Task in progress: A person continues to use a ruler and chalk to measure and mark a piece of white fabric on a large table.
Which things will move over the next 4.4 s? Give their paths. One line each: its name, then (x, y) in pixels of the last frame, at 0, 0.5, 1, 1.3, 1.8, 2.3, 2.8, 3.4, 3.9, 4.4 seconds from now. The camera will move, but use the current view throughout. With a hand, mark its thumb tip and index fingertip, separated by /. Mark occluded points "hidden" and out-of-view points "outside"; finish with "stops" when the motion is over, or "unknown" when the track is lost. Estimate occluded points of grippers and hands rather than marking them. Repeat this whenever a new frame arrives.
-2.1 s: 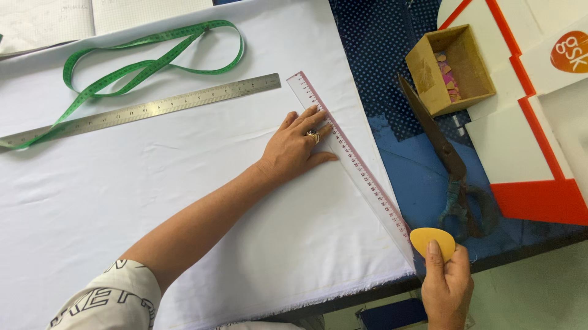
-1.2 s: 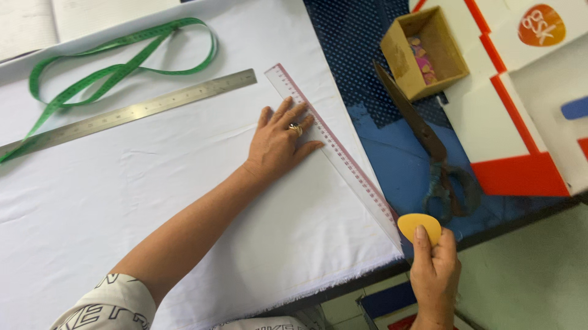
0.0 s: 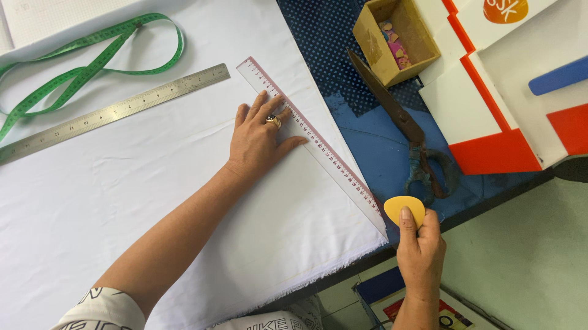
clear plastic ruler with pink edge: (334, 163) (327, 161) (326, 159) (330, 162) (337, 168) (331, 172) (156, 166) (227, 261) stops
yellow tailor's chalk: (404, 212) (310, 97) (291, 82) (322, 119) (385, 181) (441, 253) (399, 231) (411, 253) (354, 239) (348, 236)
left hand: (305, 143)/(289, 116) (320, 158)/(306, 144) (321, 159)/(306, 143) (321, 158)/(305, 143) (343, 171)/(329, 170) (322, 171)/(313, 143) (174, 96)/(164, 109) (290, 246)/(297, 227) stops
right hand: (405, 218)/(410, 220) (310, 101)/(317, 108) (291, 89)/(301, 91) (323, 126)/(334, 129) (385, 187)/(401, 202) (443, 259)/(439, 262) (404, 239)/(392, 222) (415, 258)/(407, 262) (352, 246)/(357, 251) (347, 243)/(352, 245)

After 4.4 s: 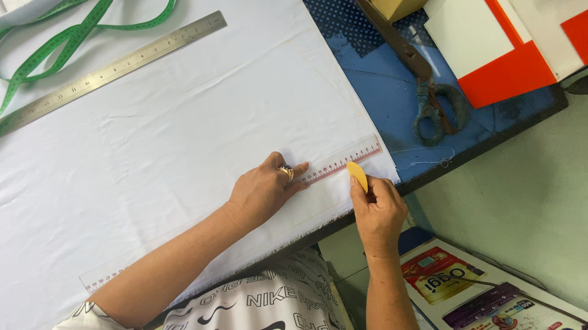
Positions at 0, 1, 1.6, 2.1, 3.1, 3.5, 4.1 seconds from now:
clear plastic ruler with pink edge: (239, 209) (295, 154) (318, 160) (322, 157) (327, 158) (312, 156) (260, 165)
yellow tailor's chalk: (357, 176) (398, 218) (394, 227) (401, 225) (361, 174) (384, 242) (347, 178)
left hand: (300, 191)/(304, 172) (254, 70)/(233, 45) (326, 177)/(319, 146) (341, 186)/(325, 145) (340, 187)/(326, 146) (330, 179)/(317, 143) (282, 186)/(264, 142)
right hand: (357, 182)/(362, 185) (394, 229)/(394, 214) (395, 233)/(391, 236) (402, 231)/(397, 233) (358, 182)/(371, 193) (385, 249)/(385, 251) (353, 183)/(345, 180)

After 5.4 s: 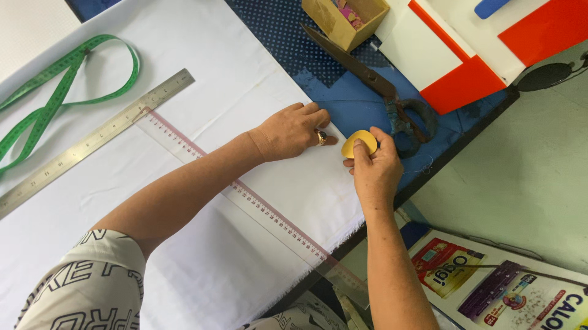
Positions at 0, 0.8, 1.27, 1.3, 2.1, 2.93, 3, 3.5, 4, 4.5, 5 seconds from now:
clear plastic ruler with pink edge: (247, 203) (247, 203) (247, 203) (247, 203) (247, 203) (247, 203) (247, 203) (247, 203) (254, 197) (317, 180) (312, 190)
yellow tailor's chalk: (359, 145) (354, 142) (353, 149) (354, 151) (349, 158) (346, 174) (345, 173) (350, 181) (348, 186) (370, 253) (387, 242)
left hand: (324, 146)/(315, 143) (316, 140)/(310, 140) (316, 144)/(312, 141) (315, 145)/(313, 142) (315, 158)/(307, 155) (318, 184)/(309, 177) (316, 183)/(307, 176) (327, 201)/(316, 191) (328, 203)/(318, 192) (249, 196)/(214, 148) (327, 189)/(283, 138)
right hand: (359, 145)/(371, 133) (355, 143)/(368, 133) (354, 150)/(366, 140) (355, 152)/(367, 142) (348, 161)/(360, 147) (345, 177)/(352, 160) (343, 176)/(349, 160) (350, 184)/(347, 168) (350, 191)/(346, 176) (370, 259)/(366, 257) (394, 244)/(388, 246)

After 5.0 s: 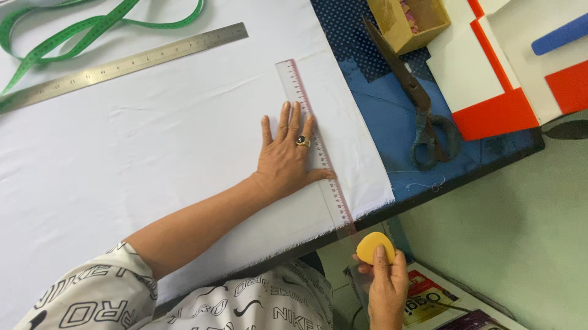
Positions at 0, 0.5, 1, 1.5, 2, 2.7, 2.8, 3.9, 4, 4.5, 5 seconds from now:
clear plastic ruler with pink edge: (322, 177) (387, 133) (392, 47) (382, 36) (202, 88) (145, 134) (147, 135) (135, 141) (137, 141) (145, 90) (175, 82)
yellow tailor's chalk: (376, 249) (446, 219) (465, 138) (458, 144) (296, 149) (280, 159) (248, 164) (294, 135) (320, 142) (266, 142) (263, 144)
left hand: (336, 181)/(311, 119) (340, 102)/(313, 67) (438, 236)/(427, 185) (374, 149)/(387, 126) (224, 112)/(187, 90) (138, 134)/(127, 143) (78, 102)/(78, 107) (155, 147)/(152, 128) (155, 146)/(151, 128) (169, 97)/(170, 81) (192, 93)/(193, 74)
right hand: (382, 253)/(375, 253) (455, 222)/(447, 223) (479, 138)/(466, 133) (471, 143)/(461, 138) (304, 146)/(295, 152) (284, 158)/(282, 166) (250, 163)/(254, 172) (301, 134)/(297, 135) (328, 140)/(324, 141) (265, 139)/(265, 142) (263, 142)/(264, 147)

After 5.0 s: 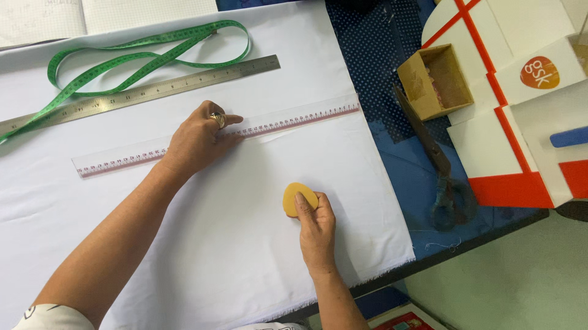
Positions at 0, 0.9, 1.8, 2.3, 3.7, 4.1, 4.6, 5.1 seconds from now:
left hand: (234, 143)/(237, 126) (240, 143)/(235, 127) (242, 144)/(238, 128) (240, 146)/(236, 130) (244, 145)/(239, 128) (244, 144)/(240, 127) (243, 145)/(239, 127) (230, 146)/(224, 129)

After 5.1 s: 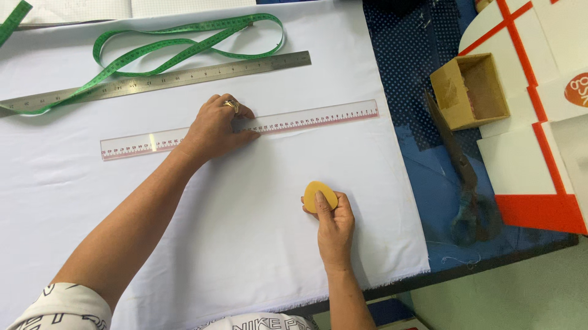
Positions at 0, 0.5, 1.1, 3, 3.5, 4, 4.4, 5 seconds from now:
yellow tailor's chalk: (320, 197) (320, 198) (321, 198) hidden hidden (358, 165) (317, 131) (312, 140)
left hand: (255, 137)/(251, 120) (253, 136)/(250, 120) (256, 141)/(251, 120) (267, 135)/(260, 120) (267, 135)/(260, 120) (270, 137)/(267, 121) stops

